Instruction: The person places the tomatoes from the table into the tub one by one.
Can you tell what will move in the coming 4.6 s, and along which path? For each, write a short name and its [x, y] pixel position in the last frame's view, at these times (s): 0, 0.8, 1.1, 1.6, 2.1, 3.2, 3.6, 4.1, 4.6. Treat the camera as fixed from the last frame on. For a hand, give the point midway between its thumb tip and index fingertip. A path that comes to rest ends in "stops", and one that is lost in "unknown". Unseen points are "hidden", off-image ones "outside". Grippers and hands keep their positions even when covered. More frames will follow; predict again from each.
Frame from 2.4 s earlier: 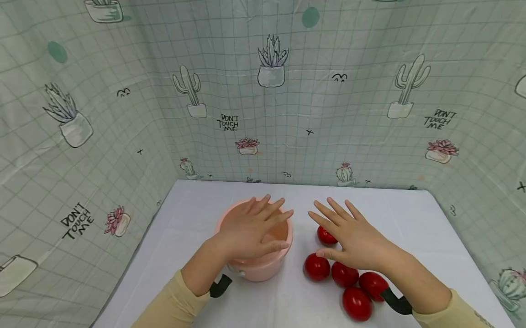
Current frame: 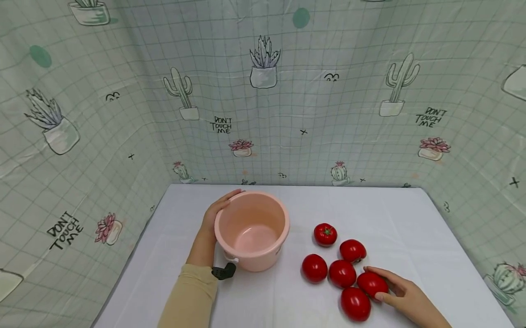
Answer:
red tomato: [372, 284] [354, 241] [327, 220] [274, 204] [245, 210] [250, 250] stops
right hand: [370, 276] [355, 234] [328, 214] [275, 198] [246, 205] [243, 234] [241, 230] [247, 216] [291, 211]

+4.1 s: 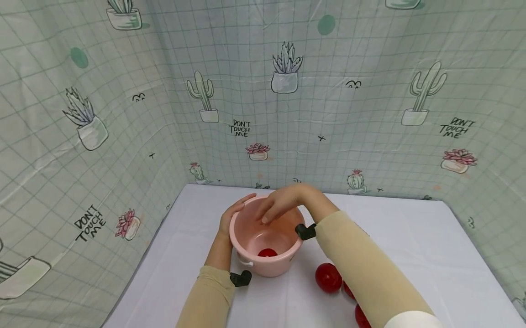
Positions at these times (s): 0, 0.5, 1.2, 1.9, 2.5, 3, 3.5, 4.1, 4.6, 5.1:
red tomato: [369, 262] [369, 262] [369, 262] [369, 262] [370, 262] [371, 262] [369, 256] [366, 235] [350, 217] [315, 204]
right hand: [262, 220] [308, 217] [373, 254] [376, 258] [374, 257] [374, 257] [374, 250] [372, 229] [356, 212] [321, 198]

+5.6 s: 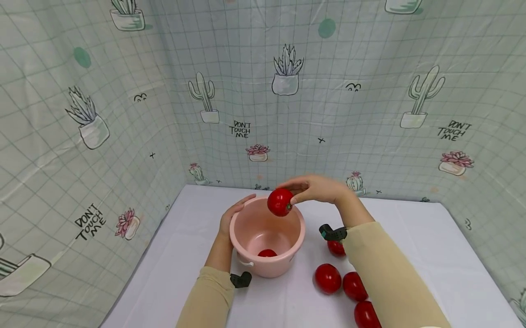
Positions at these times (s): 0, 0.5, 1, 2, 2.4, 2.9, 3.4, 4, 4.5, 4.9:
red tomato: [280, 202] [259, 214] [254, 230] [254, 244] [258, 242] stops
right hand: [284, 196] [260, 207] [253, 224] [254, 234] [256, 225] [277, 215] [323, 230] [368, 277] [361, 274] [358, 276]

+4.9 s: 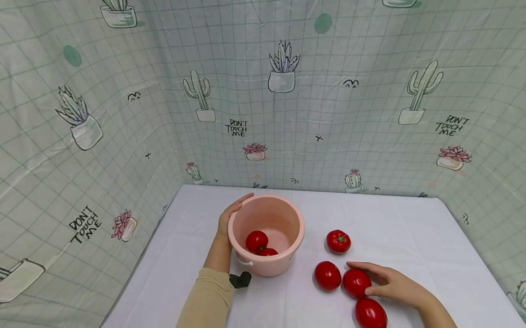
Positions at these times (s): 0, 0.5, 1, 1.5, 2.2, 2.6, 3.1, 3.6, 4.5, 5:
red tomato: [357, 283] [357, 283] [359, 277] [360, 259] [346, 234] [326, 219] [297, 209] [269, 212] [253, 238] [252, 246]
right hand: [357, 273] [357, 275] [360, 269] [361, 251] [346, 226] [326, 214] [297, 205] [268, 205] [247, 234] [247, 229]

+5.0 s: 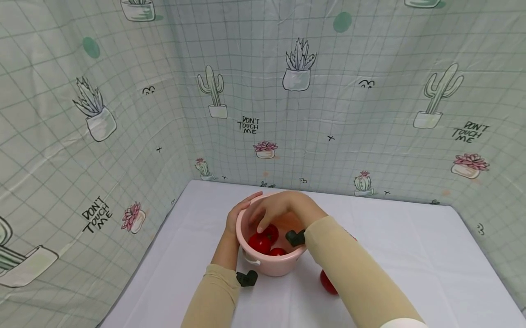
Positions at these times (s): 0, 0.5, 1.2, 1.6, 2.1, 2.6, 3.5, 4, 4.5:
red tomato: [379, 320] [379, 320] [379, 320] [379, 320] [379, 320] [378, 319] [379, 301] [367, 264] [339, 231]
right hand: [256, 228] [277, 216] [347, 246] [366, 286] [366, 302] [367, 310] [370, 293] [358, 260] [331, 228]

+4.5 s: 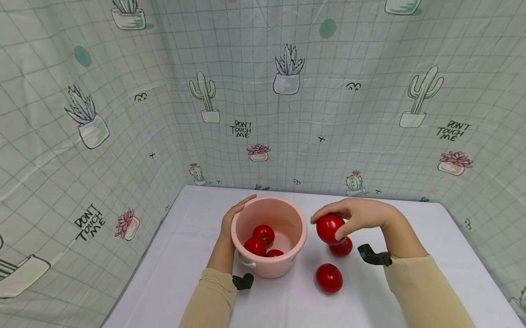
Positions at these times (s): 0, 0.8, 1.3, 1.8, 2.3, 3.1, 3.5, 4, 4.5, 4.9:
red tomato: [330, 229] [278, 211] [262, 222] [262, 226] [282, 237] stops
right hand: [324, 227] [271, 211] [255, 222] [254, 229] [253, 231] [273, 215] [319, 214] [343, 229] [343, 235] [341, 237]

